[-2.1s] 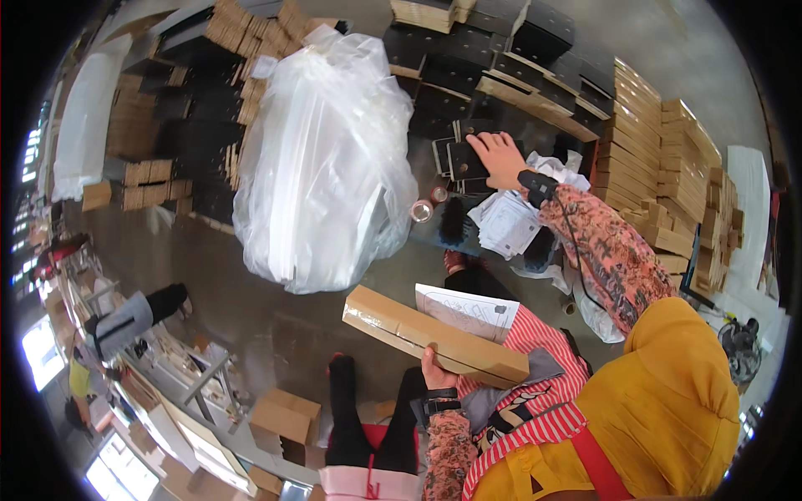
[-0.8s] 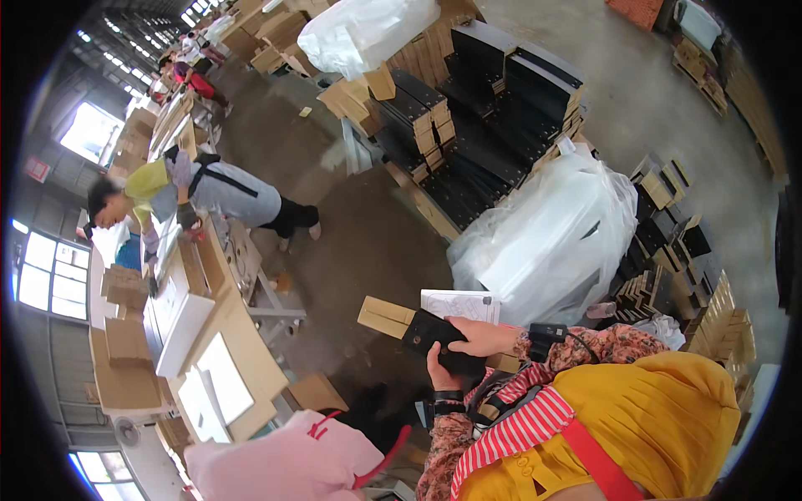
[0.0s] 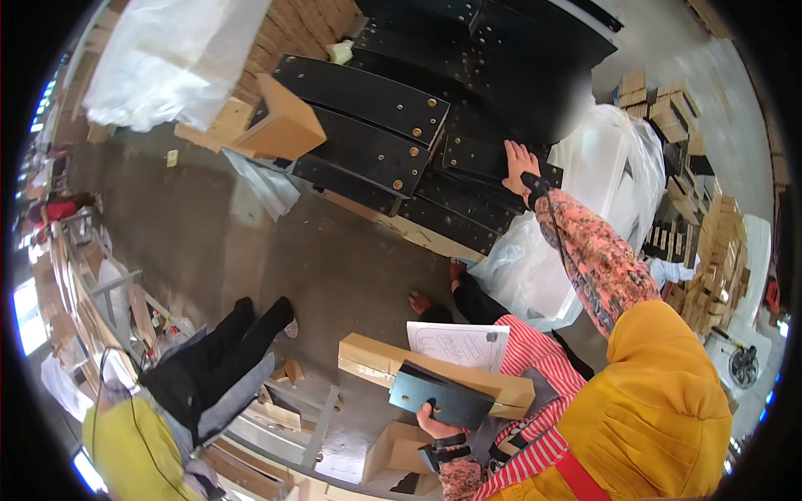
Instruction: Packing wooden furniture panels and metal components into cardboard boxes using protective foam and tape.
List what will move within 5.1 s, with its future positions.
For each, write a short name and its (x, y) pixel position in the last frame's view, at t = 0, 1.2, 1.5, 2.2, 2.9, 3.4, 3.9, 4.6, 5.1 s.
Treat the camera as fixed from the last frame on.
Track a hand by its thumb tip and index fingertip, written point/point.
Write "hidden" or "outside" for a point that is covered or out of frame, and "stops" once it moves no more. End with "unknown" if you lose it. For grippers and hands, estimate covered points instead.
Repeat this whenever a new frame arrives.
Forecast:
long narrow cardboard box: (432, 372) (325, 308) (259, 308) (212, 288) (135, 244) (104, 259) (88, 262) (84, 329) (87, 321)
printed instruction sheet: (459, 346) (444, 297) (371, 282) (234, 248) (164, 204) (121, 227) (94, 234) (80, 316) (85, 316)
short black panel: (440, 397) hidden hidden hidden hidden hidden hidden (88, 337) (94, 333)
bunch of long black panels: (491, 150) (369, 363) (297, 375) (235, 330) (165, 273) (123, 278) (100, 276) (92, 336) (95, 330)
small white foam block: hidden hidden hidden hidden hidden hidden (136, 17) (80, 294) (102, 320)
left hand: (423, 406)/(428, 386) (365, 381)/(387, 333) (298, 390)/(313, 329) (197, 366)/(208, 313) (152, 303)/(161, 256) (115, 304)/(119, 271) (96, 303)/(97, 277) (95, 359)/(91, 346) (99, 351)/(95, 342)
right hand: (508, 178)/(511, 140) (424, 423)/(409, 359) (333, 429)/(291, 367) (258, 21)/(263, 19) outside outside (157, 3)/outside (80, 290)/(82, 286) (103, 320)/(105, 314)

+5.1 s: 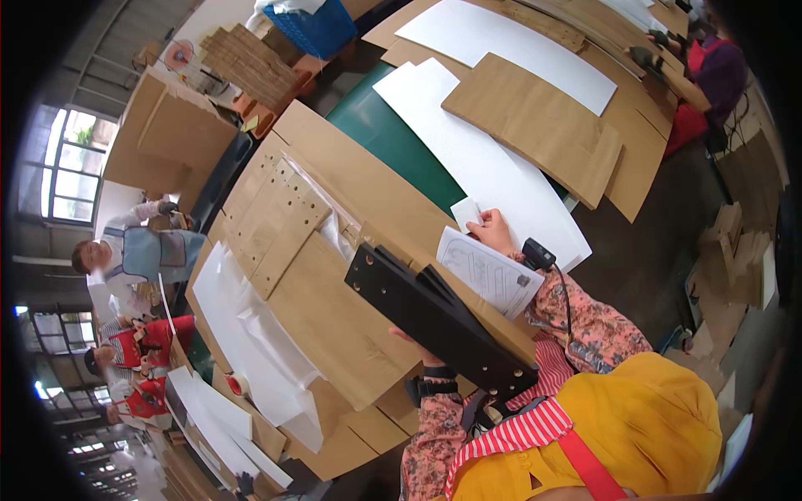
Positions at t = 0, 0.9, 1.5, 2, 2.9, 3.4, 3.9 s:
printed instruction sheet: (489, 273) (486, 234) stops
short black panel: (437, 283) hidden hidden hidden hidden (207, 280) (207, 280)
bunch of long black panels: (439, 323) (450, 257) (389, 252) (258, 372) (248, 307) stops
thin translucent foam wrap sheet: (263, 344) (263, 344) (277, 281) (354, 221) (338, 255) (377, 219) (364, 204)
left hand: (387, 336)/(413, 304) (417, 265)/(443, 248) (350, 348)/(320, 352) (364, 470)/(361, 471) (388, 363)/(379, 350) (387, 355)/(366, 340) (286, 396)/(284, 393)
right hand: (467, 225)/(478, 222) (459, 274)/(463, 239) (419, 275)/(412, 252) (254, 364)/(262, 364) (269, 326)/(267, 300) (429, 128)/(439, 122) (506, 142)/(500, 133)

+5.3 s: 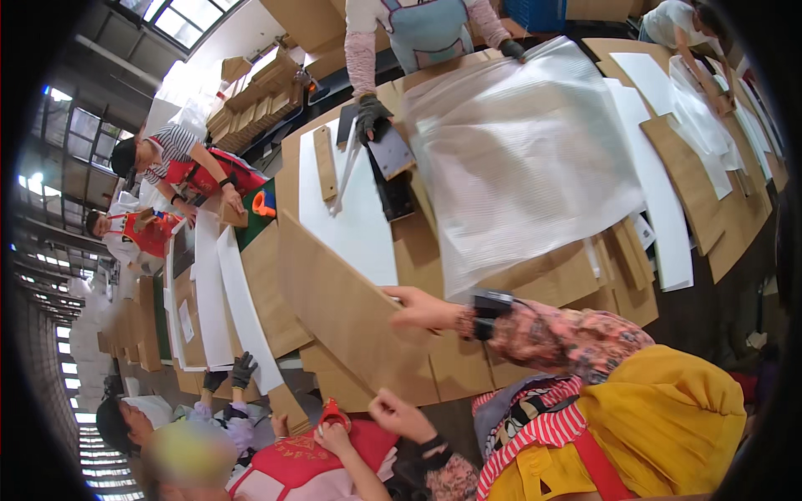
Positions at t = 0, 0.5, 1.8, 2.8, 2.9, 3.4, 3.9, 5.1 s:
thin translucent foam wrap sheet: (520, 163) (520, 163) (520, 163) (520, 163) (520, 163) (592, 129) (478, 156) (478, 156)
wooden furniture panel: (351, 307) (461, 241) (515, 223) (512, 219) (508, 221) (520, 208) stops
long white foam strips: hidden hidden (314, 277) (314, 277) (314, 277) (314, 277) (307, 277) (365, 256)
left hand: (375, 391)/(386, 392) (426, 313)/(436, 312) (471, 319)/(474, 315) (472, 336)/(471, 324) (470, 339)/(471, 327) (352, 312)/(353, 311) (270, 315)/(267, 315) (306, 310)/(287, 296)
right hand: (392, 321)/(371, 296) (527, 270)/(515, 241) (592, 274)/(594, 257) (589, 295)/(588, 271) (590, 292)/(585, 271) (641, 155)/(630, 153) (532, 279)/(524, 259) (537, 299)/(526, 275)

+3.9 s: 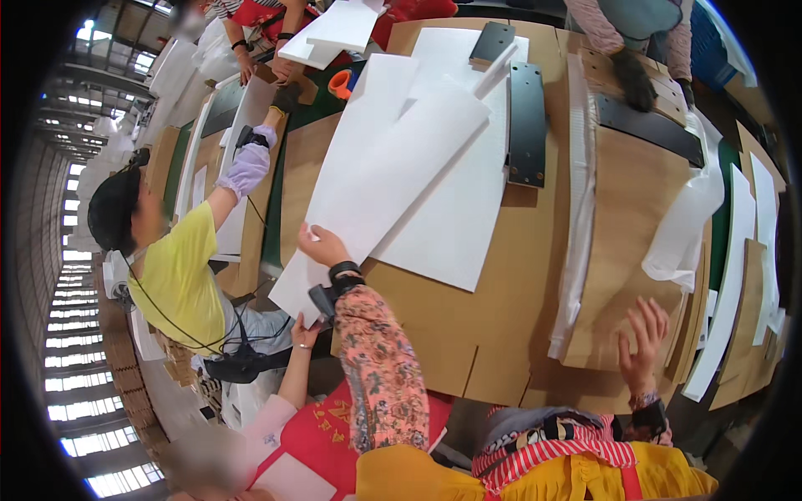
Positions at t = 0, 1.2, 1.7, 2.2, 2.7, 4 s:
thin translucent foam wrap sheet: (687, 213) (687, 213) (687, 213) (687, 213) (687, 213) (709, 246)
wooden furniture panel: (303, 175) (303, 175) (333, 188) (293, 190) (289, 165) (552, 293)
long white foam strips: (380, 200) (441, 200) stops
left hand: (310, 225)/(305, 223) (350, 226)/(333, 203) (319, 250)/(314, 262) (279, 241)/(283, 240) (242, 243)/(247, 233) (366, 382)/(359, 362)
right hand: (625, 335)/(633, 314) (611, 348)/(615, 321) (611, 349)/(617, 323) (610, 350)/(617, 320) (607, 347)/(616, 319) (565, 419)/(572, 405)

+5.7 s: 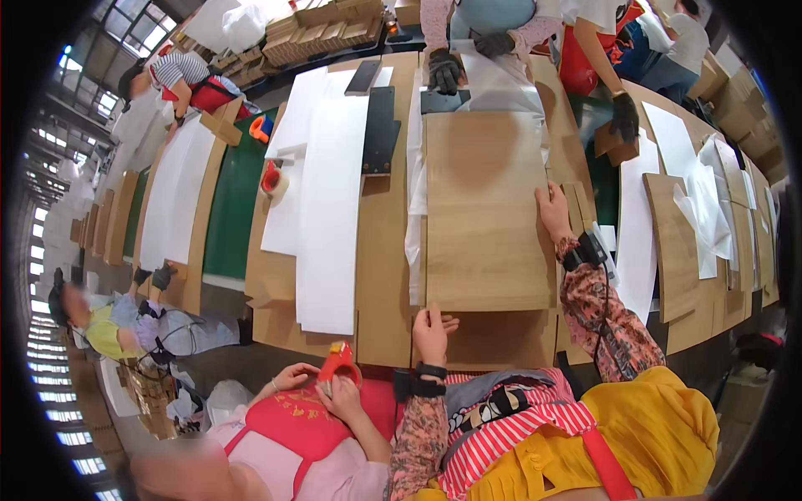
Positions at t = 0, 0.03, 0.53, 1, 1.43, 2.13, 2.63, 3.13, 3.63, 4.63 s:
long narrow cardboard box: (579, 213) (579, 213) (579, 213) (581, 237) (587, 229) (540, 229) (543, 223) stops
printed instruction sheet: (601, 257) (601, 257) (601, 257) (601, 257) (601, 257) (601, 257) (594, 265) (478, 225) stops
small white foam block: (606, 237) (606, 237) (606, 237) (606, 237) (606, 237) (606, 237) (606, 237) (595, 230) (547, 127) (532, 126)
wooden furniture panel: (486, 210) (487, 210) (481, 208) (468, 204) stops
left hand: (435, 305)/(440, 311) (435, 302)/(441, 310) (414, 301)/(407, 296) (415, 308)/(415, 302) (443, 298)/(443, 293) (508, 330)/(512, 336) (583, 277)/(574, 273) (466, 245)/(450, 234) (536, 291)/(528, 285) (565, 361)/(563, 357)
right hand: (539, 190)/(542, 182) (538, 189)/(542, 180) (533, 287)/(546, 261) (569, 276)/(586, 251) (578, 279)/(598, 248) (535, 250)/(549, 233) (606, 271)/(602, 259) (586, 248)/(592, 222) (540, 142)/(549, 122) (590, 210)/(585, 203)

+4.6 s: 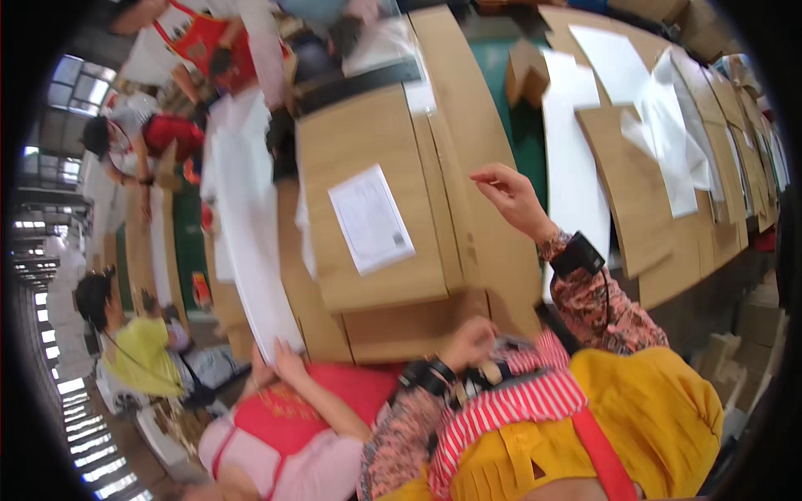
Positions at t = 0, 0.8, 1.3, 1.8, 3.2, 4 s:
left hand: (493, 343)/(490, 339) (506, 377)/(509, 372) (460, 432)/(458, 424) (373, 458)/(372, 454) (239, 433)/(243, 432) (210, 441)/(212, 440)
right hand: (480, 179)/(474, 172) (363, 191)/(367, 186) (439, 428)/(437, 425) (362, 459)/(362, 455) (218, 358)/(219, 356) (176, 420)/(175, 415)

